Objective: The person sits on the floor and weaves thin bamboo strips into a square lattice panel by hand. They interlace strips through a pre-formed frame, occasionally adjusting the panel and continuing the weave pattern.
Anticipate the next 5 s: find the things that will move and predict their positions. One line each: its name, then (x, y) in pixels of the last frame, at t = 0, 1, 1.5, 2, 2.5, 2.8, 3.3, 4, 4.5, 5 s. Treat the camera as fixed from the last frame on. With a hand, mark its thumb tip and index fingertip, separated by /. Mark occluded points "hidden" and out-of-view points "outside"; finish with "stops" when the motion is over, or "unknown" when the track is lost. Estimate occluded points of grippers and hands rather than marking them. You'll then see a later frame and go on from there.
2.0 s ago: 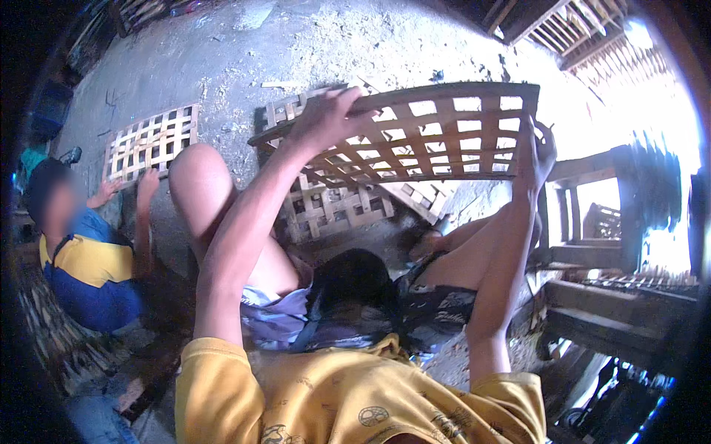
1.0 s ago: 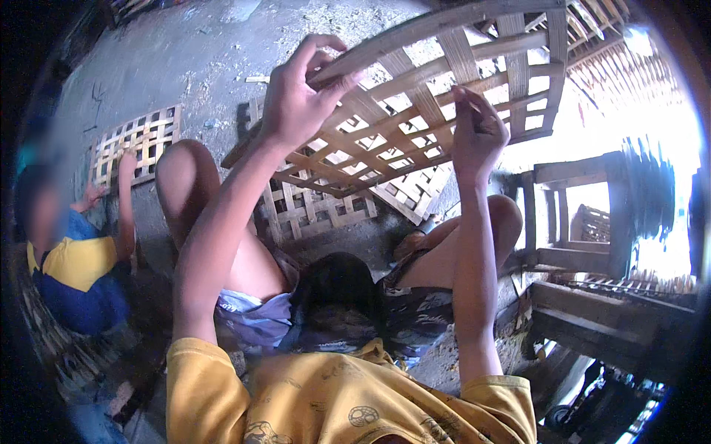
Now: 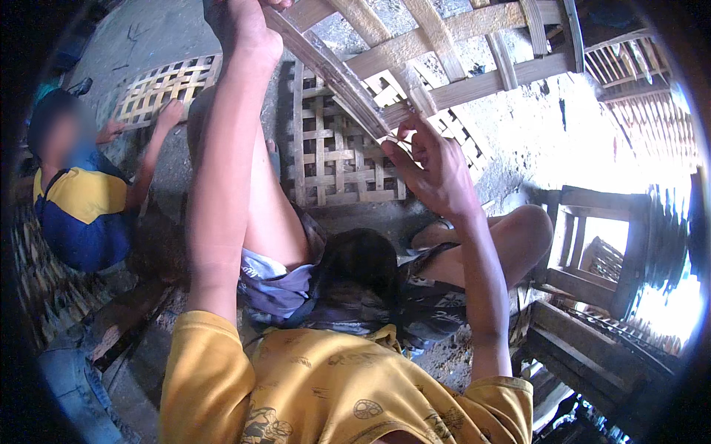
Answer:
woven bamboo lattice panel: (428, 39) (376, 61) (376, 66) (374, 80) (377, 103) (374, 102) (384, 117) (363, 119) stops
small thin bamboo sliver: hidden (391, 166) (394, 167) (376, 171) (378, 141) (372, 144) (401, 142) (381, 125) (361, 136) (366, 143)
left hand: outside outside outside outside outside outside/(308, 4) (399, 52)/(388, 36) (362, 88)/(375, 59) stops
right hand: (388, 143)/(399, 132) (381, 143)/(372, 125) (384, 142)/(375, 123) (365, 144)/(358, 130) (357, 135)/(379, 124) (353, 134)/(372, 140) (388, 136)/(385, 165) (374, 125)/(384, 134) (377, 145)/(374, 138) (379, 149)/(374, 140)

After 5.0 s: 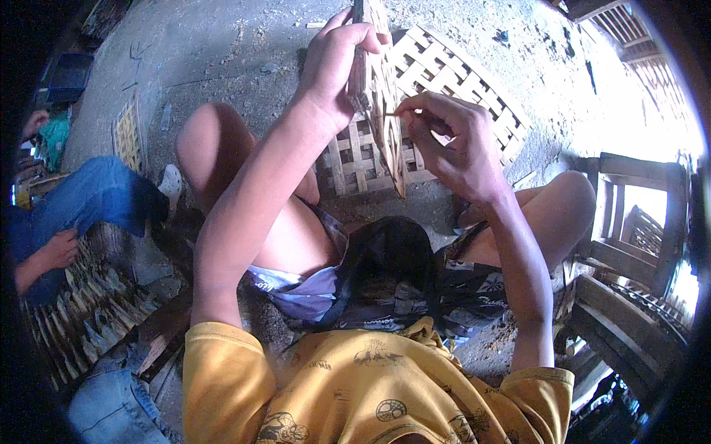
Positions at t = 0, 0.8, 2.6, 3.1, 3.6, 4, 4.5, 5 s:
small thin bamboo sliver: (392, 114) (382, 133) (391, 130) (383, 130) (384, 105) (381, 129) (375, 107) (375, 127)
left hand: (381, 48)/(388, 15) (375, 48)/(382, 28) (379, 49)/(384, 32) (375, 46)/(384, 15) (379, 50)/(374, 13) (377, 44)/(383, 21) (374, 44)/(382, 20) (362, 39)/(373, 17)
right hand: (408, 120)/(401, 109) (402, 132)/(390, 125) (409, 137)/(396, 126) (403, 137)/(389, 127) (398, 114)/(392, 105) (399, 147)/(390, 130) (393, 124)/(383, 111) (400, 136)/(384, 124)

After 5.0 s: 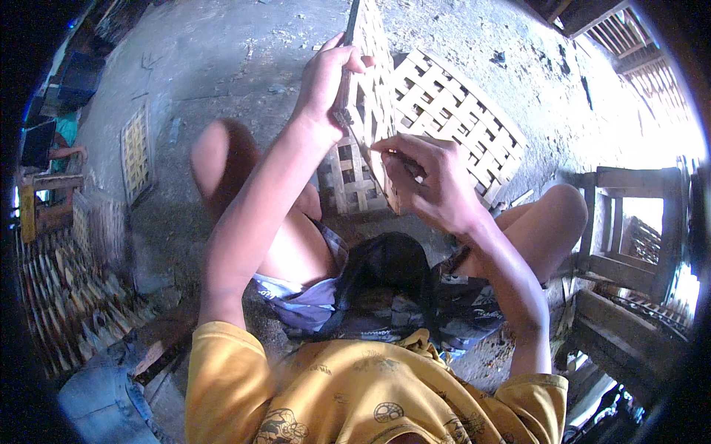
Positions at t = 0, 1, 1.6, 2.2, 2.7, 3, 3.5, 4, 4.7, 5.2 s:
small thin bamboo sliver: (371, 148) (372, 146) (375, 129) (368, 148) (365, 139) (372, 132) (348, 165) (369, 131) (369, 119) (367, 125)
left hand: (360, 65)/(371, 43) (366, 70)/(379, 46) (370, 70)/(381, 45) (364, 68)/(376, 45) (367, 67)/(379, 46) (371, 75)/(382, 44) (362, 67)/(374, 44) stops
right hand: (394, 156)/(380, 145) (395, 152)/(381, 141) (398, 139)/(388, 134) (394, 154)/(378, 146) (397, 161)/(381, 146) (394, 137)/(379, 130) (374, 171)/(359, 163) (383, 138)/(374, 131) (388, 124)/(377, 117) (386, 128)/(374, 122)

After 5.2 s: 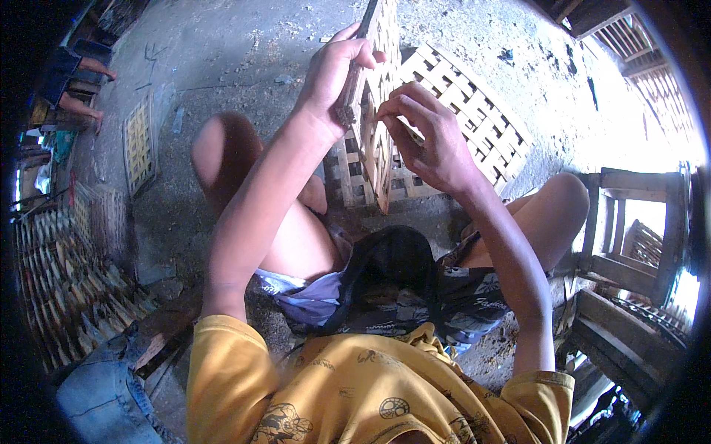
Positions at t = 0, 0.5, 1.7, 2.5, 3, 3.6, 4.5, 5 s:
woven bamboo lattice panel: (375, 91) (373, 90) (372, 94) (376, 93) (377, 89) (383, 88) (416, 88) (467, 138)
small thin bamboo sliver: (377, 118) hidden (363, 133) hidden hidden hidden hidden hidden
left hand: (373, 61)/(383, 32) (368, 64)/(372, 29) (363, 68)/(364, 31) (363, 63)/(367, 32) (362, 67)/(367, 34) (360, 67)/(359, 36) (407, 130)/(404, 68) (405, 190)/(444, 145)
right hand: (395, 121)/(383, 115) (386, 122)/(373, 115) (366, 144)/(360, 132) (389, 143)/(379, 124) (367, 144)/(360, 132) (375, 137)/(373, 126) (464, 96)/(485, 115) (562, 94)/(543, 115)

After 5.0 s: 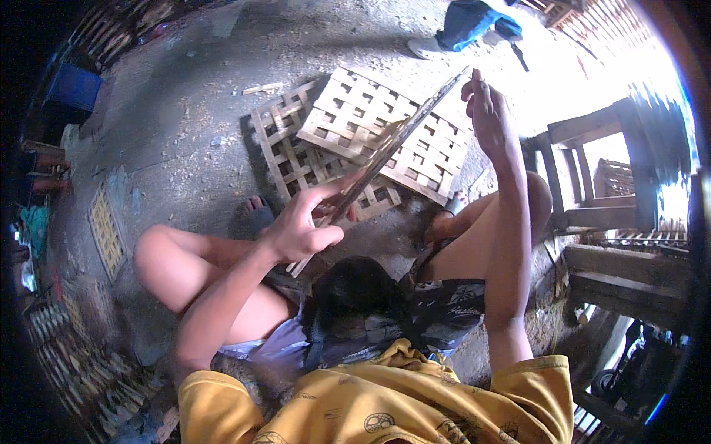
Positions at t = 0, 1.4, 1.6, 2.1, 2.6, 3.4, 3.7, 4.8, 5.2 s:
left hand: (333, 230)/(360, 172) (358, 213)/(356, 213) (358, 215)/(356, 212) (357, 211)/(354, 211) (360, 211)/(356, 211) (356, 206)/(353, 209) (358, 205)/(357, 207) (356, 204)/(350, 209) (353, 197)/(347, 210)
right hand: (470, 74)/(460, 102) (466, 115)/(458, 108) (466, 119)/(455, 108) (457, 126)/(447, 115) (452, 123)/(445, 121) (440, 118)/(435, 116) (441, 124)/(436, 125) (431, 137)/(426, 137) (443, 180)/(437, 178)

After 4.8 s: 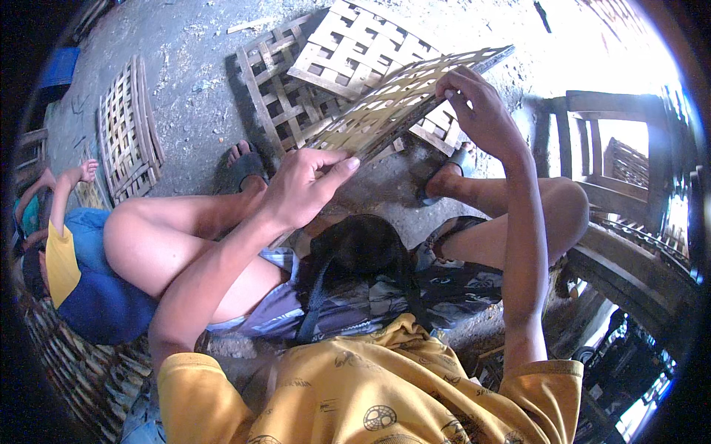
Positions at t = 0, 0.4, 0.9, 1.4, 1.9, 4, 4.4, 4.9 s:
woven bamboo lattice panel: (389, 113) (390, 104) (388, 102) (392, 102) (393, 99) (390, 102) (383, 99) (382, 100)
small thin bamboo sliver: hidden (450, 154) (457, 122) (464, 89) hidden (426, 103) hidden hidden
left hand: (358, 165)/(349, 169) (354, 156)/(346, 169) (354, 151)/(337, 177) (358, 150)/(338, 175) (362, 148)/(350, 164) (356, 147)/(352, 148) (360, 145)/(355, 134) (365, 148)/(353, 135)
right hand: (449, 90)/(443, 89) (459, 140)/(452, 138) (450, 176)/(464, 161) (479, 82)/(473, 82) (474, 72)/(463, 62) (429, 125)/(434, 120) (436, 90)/(438, 87) (438, 87)/(430, 81)

